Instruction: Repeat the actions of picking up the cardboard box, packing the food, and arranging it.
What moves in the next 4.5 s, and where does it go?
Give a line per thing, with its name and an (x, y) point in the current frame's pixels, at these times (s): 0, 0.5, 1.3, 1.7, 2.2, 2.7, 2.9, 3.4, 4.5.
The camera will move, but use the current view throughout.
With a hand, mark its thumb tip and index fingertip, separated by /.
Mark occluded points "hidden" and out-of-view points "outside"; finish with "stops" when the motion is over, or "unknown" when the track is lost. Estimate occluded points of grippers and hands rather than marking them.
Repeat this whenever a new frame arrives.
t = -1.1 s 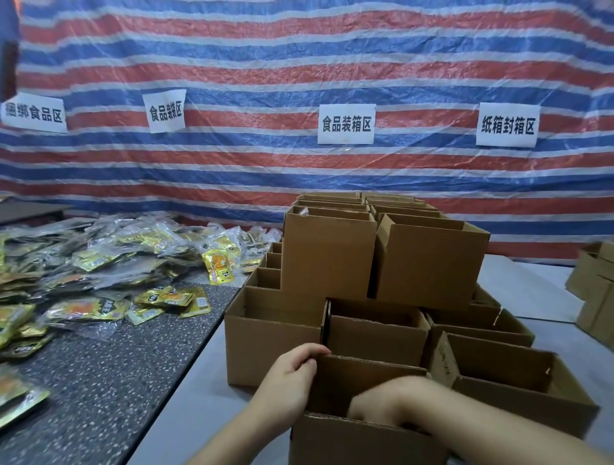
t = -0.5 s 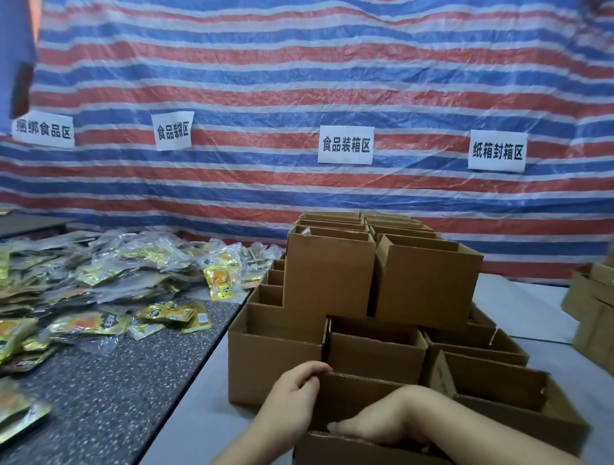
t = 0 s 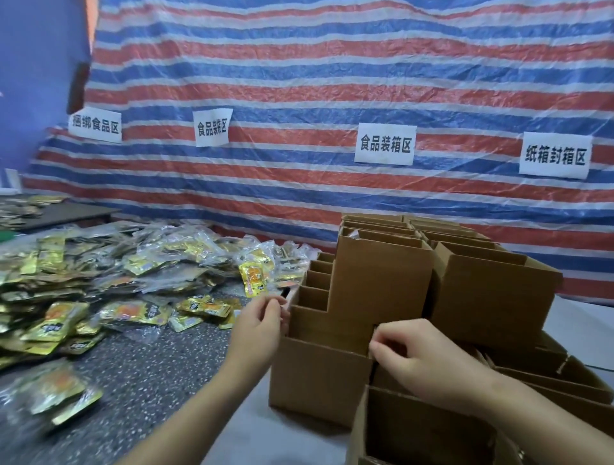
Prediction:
open brown cardboard box: (432, 439) (432, 439) (432, 439) (432, 439) (432, 439) (432, 439) (432, 439) outside outside
clear plastic bag of snack packets: hidden (172, 273) (161, 260) (220, 270) (393, 231) (520, 292) (500, 325) hidden hidden
left hand: (272, 298)/(288, 304) (199, 286)/(200, 282) (174, 271)/(182, 269) (224, 209)/(236, 207) (410, 127)/(425, 135) (490, 310)/(488, 314) (484, 348)/(461, 344) (381, 378)/(393, 395) (380, 379)/(392, 388)
right hand: (362, 346)/(362, 361) (268, 258)/(267, 258) (247, 263)/(246, 263) (246, 292)/(276, 246) (324, 298)/(368, 201) (514, 268)/(481, 241) (473, 309)/(475, 286) outside (379, 425)/(374, 448)

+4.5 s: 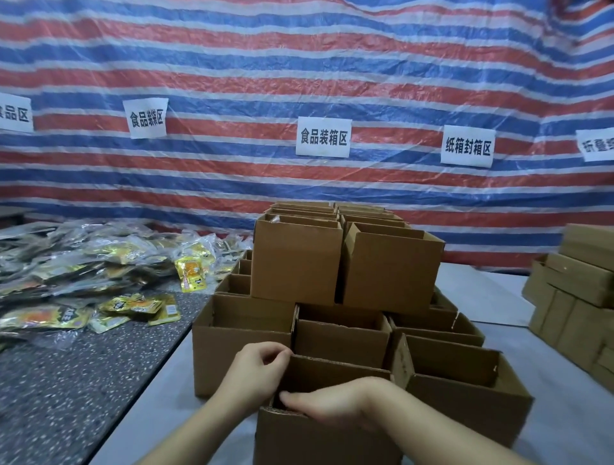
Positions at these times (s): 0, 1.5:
open brown cardboard box: (328, 420) (344, 389)
left hand: (287, 348)/(298, 355) (334, 388)/(328, 340)
right hand: (281, 386)/(282, 409) (351, 395)/(349, 321)

